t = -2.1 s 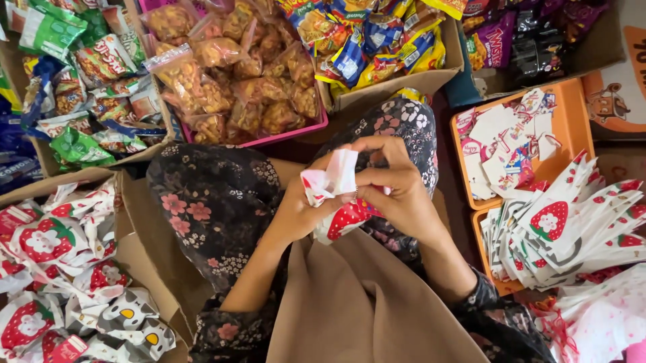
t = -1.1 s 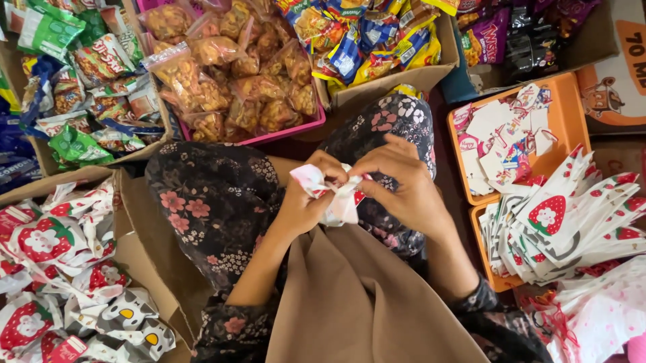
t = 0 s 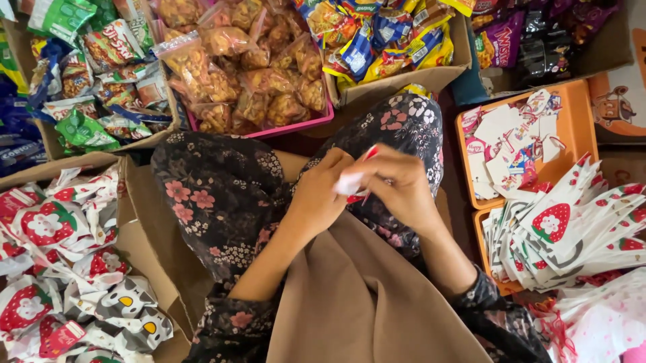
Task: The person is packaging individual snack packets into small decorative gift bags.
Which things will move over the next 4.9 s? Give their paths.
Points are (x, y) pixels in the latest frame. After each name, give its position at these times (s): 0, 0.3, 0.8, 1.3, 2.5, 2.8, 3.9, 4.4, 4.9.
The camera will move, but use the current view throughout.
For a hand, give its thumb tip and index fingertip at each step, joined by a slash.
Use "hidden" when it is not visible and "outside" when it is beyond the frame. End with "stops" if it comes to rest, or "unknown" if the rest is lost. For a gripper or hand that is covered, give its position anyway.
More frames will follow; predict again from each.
strawberry gift bag with red tag: (352, 186) (327, 180) (373, 197) (388, 182) (52, 328) (71, 298) hidden hidden hidden
left hand: (342, 185)/(354, 173) (346, 177)/(346, 172) (379, 200)/(371, 185) (366, 208)/(354, 217) (84, 316)/(44, 336) (103, 282)/(69, 296) (202, 160)/(151, 140) unknown
right hand: (352, 183)/(348, 174) (362, 164)/(346, 169) (383, 181)/(379, 186) (410, 130)/(417, 114) (403, 98)/(409, 97) (394, 99)/(401, 96) (399, 81)/(397, 84) (548, 143)/(551, 139) (579, 173)/(615, 170)

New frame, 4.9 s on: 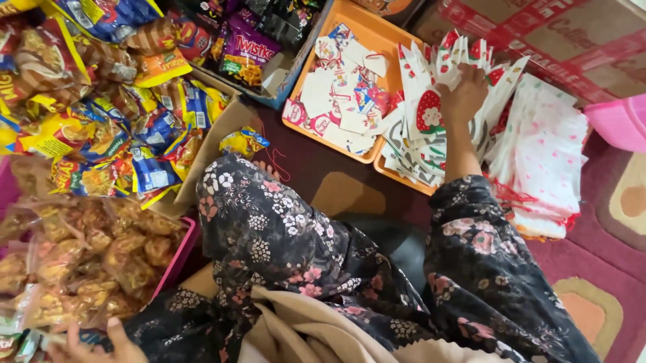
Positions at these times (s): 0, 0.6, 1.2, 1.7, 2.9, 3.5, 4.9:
white strawberry gift bag: (432, 107) (217, 149) (263, 164) (264, 166) (253, 175) (267, 152) (227, 204)
left hand: (114, 322)/(74, 325) (183, 291)/(150, 275) (253, 239)/(229, 232) (250, 230)/(242, 226) (230, 237)/(221, 230) (226, 234)/(222, 219) (174, 271)/(172, 257)
right hand: (438, 87)/(458, 66) (268, 188)/(269, 200) (258, 224)/(260, 201) (280, 196)/(273, 202) (243, 229)/(233, 226) (264, 211)/(242, 202) (219, 229)/(204, 232)

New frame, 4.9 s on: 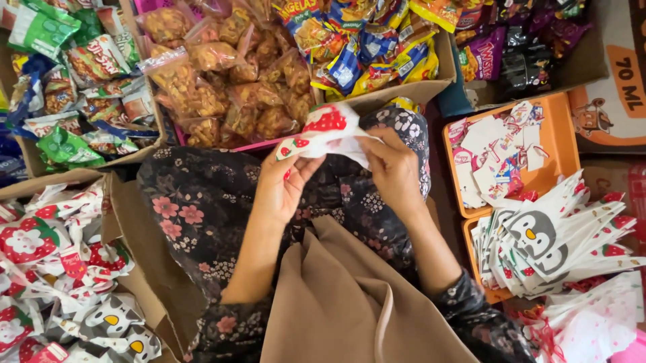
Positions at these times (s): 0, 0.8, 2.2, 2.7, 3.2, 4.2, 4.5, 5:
white strawberry gift bag: (329, 133) (331, 154) (269, 142) (283, 114) (217, 175) (159, 215) (145, 209) (169, 215)
clear packet of fried snacks: hidden hidden (291, 86) (275, 150) (235, 173) (154, 221) (140, 208) hidden
blue and white snack packet: (129, 132) (129, 132) (129, 132) (129, 132) (129, 132) (129, 132) (157, 134) (179, 199)
left hand: (297, 152)/(300, 140) (224, 161)/(246, 171) (236, 176)/(235, 155) (261, 166)/(256, 140) (249, 192)/(242, 158) (148, 238)/(120, 203) (142, 230)/(117, 193) (172, 227)/(153, 184)
right hand: (365, 148)/(354, 142) (384, 120)/(380, 114) (287, 109)/(267, 87) (281, 163)/(291, 128) (243, 161)/(241, 163) (153, 144)/(133, 136) (174, 139)/(170, 134) (187, 216)/(206, 209)

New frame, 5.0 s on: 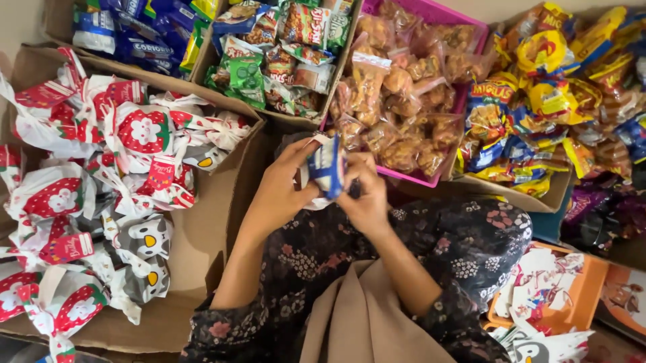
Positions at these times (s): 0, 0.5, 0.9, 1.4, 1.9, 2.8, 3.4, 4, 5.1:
white strawberry gift bag: (315, 176) (320, 167) (312, 179) (294, 155) (159, 6) (375, 181) (541, 307) (566, 325) (536, 282)
blue and white snack packet: (327, 167) (319, 163) (312, 160) (303, 155) (167, 7) (398, 202) hidden hidden hidden
yellow and green snack packet: hidden hidden hidden hidden hidden (405, 177) (549, 307) (569, 331) (540, 297)
left hand: (313, 188)/(319, 143) (308, 198)/(324, 164) (313, 204)/(328, 168) (227, 107)/(232, 89) (181, 54)/(181, 47) (338, 169)/(341, 159) (565, 293)/(587, 286) (576, 308)/(600, 301) (523, 286)/(528, 261)
right hand: (323, 185)/(345, 190) (323, 184)/(320, 179) (322, 190)/(321, 187) (306, 142)/(295, 131) outside (419, 182)/(412, 173) (538, 310)/(554, 300) (568, 340)/(591, 313) (565, 319)/(544, 290)

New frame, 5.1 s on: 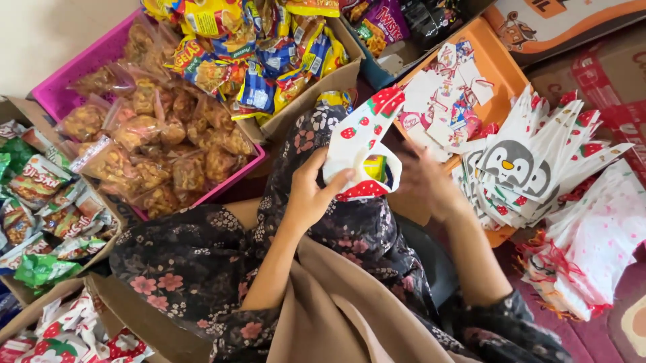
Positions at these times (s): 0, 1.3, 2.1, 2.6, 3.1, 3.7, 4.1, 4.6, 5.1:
white strawberry gift bag: (361, 161) (366, 215) (398, 183) (278, 217) (224, 274) (221, 301) (225, 285) (223, 279) (215, 278)
white-backed paper gift tag: hidden (447, 115) (417, 121) (295, 182) (233, 235) (205, 243) (186, 248) (185, 250) (175, 260)
left hand: (355, 176)/(343, 153) (378, 219)/(362, 227) (408, 167)/(405, 150) (277, 193)/(274, 221) (219, 257)/(224, 263) (225, 292)/(221, 283) (231, 292)/(223, 303) (228, 280)/(213, 246) (231, 274)/(213, 262)
right hand: (426, 150)/(404, 142) (356, 142)/(358, 139) (415, 127)/(423, 125) (339, 188)/(336, 173) (249, 213)/(243, 206) (225, 276)/(219, 265) (232, 239)/(225, 230) (226, 264)/(214, 231) (233, 269)/(224, 242)

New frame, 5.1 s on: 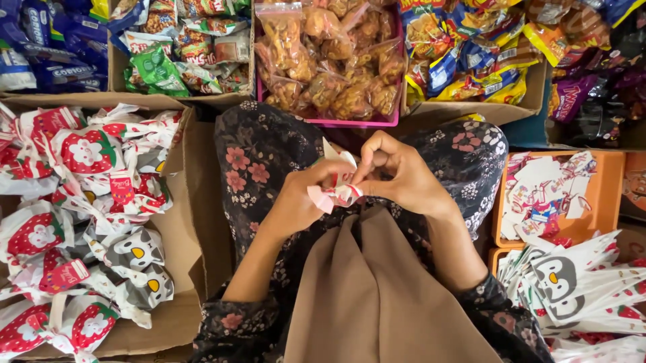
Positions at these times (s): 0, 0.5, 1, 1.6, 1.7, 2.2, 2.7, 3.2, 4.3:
white strawberry gift bag: (336, 190) (350, 181) (341, 195) (350, 181) (358, 189) (385, 162) (364, 172) (110, 183) outside
white-backed paper gift tag: (334, 152) (333, 148) (368, 146) (359, 151) (367, 153) (385, 131) (363, 142) hidden hidden
left hand: (355, 197)/(353, 176) (344, 186)/(350, 191) (350, 192)/(339, 192) (341, 172)/(340, 182) (352, 177)/(355, 171) (362, 185)/(348, 189) (370, 198)/(365, 162) (133, 201)/(102, 188) (36, 215)/outside
right hand: (351, 193)/(364, 165) (370, 147)/(362, 131) (342, 199)/(335, 200) (367, 175)/(357, 187) (370, 167)/(362, 176) (430, 129)/(438, 122) (448, 117)/(453, 111) (447, 109)/(450, 116) (455, 109)/(454, 115)

